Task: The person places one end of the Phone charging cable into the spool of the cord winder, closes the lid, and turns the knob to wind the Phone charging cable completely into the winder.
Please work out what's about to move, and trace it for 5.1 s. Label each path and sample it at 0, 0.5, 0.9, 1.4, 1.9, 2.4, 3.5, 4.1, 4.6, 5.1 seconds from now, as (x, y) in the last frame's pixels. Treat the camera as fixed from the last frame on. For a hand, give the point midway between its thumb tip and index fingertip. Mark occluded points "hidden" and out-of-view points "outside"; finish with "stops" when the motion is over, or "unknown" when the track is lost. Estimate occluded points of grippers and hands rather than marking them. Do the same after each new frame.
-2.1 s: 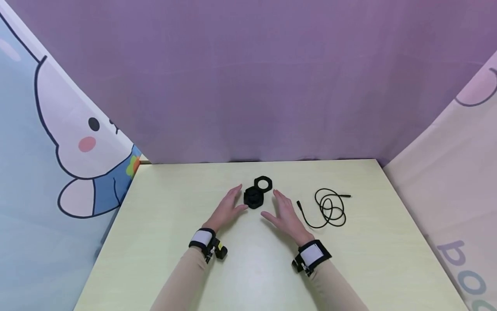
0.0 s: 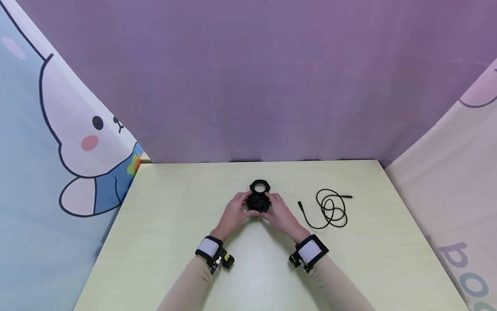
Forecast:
black hexagonal cord winder: (259, 199) (263, 206) (265, 215) (265, 218) stops
left hand: (254, 202) (259, 211) (261, 220) stops
right hand: (262, 203) (266, 212) (269, 221) (269, 224) (268, 225) (267, 222) stops

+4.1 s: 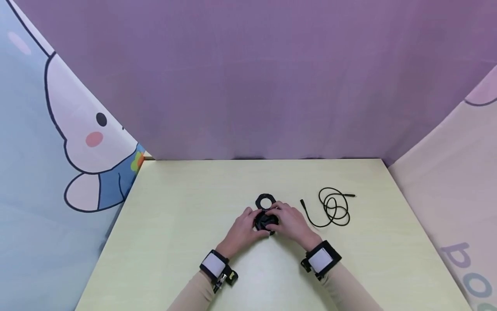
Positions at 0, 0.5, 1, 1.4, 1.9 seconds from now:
right hand: (265, 221) (265, 220) (265, 220) (265, 220) (277, 213)

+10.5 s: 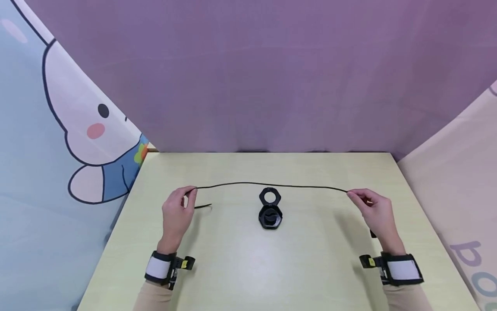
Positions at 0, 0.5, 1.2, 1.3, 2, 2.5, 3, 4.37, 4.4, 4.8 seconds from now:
black phone charging cable: (260, 183) (254, 191) (244, 186) (243, 185) (232, 185) (215, 197) stops
left hand: (193, 190) (201, 200) (210, 211) (212, 210) (247, 197) (263, 203) (270, 209) (263, 217) stops
right hand: (347, 194) (330, 192) (311, 194) (309, 195) (288, 203) (270, 212) (266, 217) (275, 214) stops

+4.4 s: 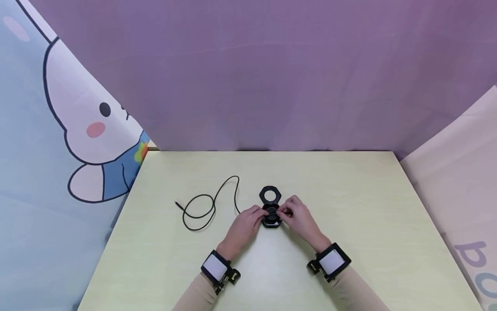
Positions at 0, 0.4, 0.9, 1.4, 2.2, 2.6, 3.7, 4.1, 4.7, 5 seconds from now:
right hand: (277, 214) (278, 215) (278, 216) (277, 215) (280, 215) (279, 213) (277, 211) (266, 216) stops

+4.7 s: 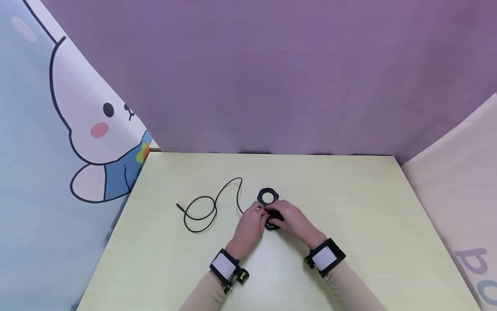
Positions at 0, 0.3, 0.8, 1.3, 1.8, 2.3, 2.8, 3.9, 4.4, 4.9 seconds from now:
right hand: (266, 215) (266, 215) (268, 218) (269, 220) (269, 219) (268, 219) (269, 220) (268, 193) (266, 188) (266, 189)

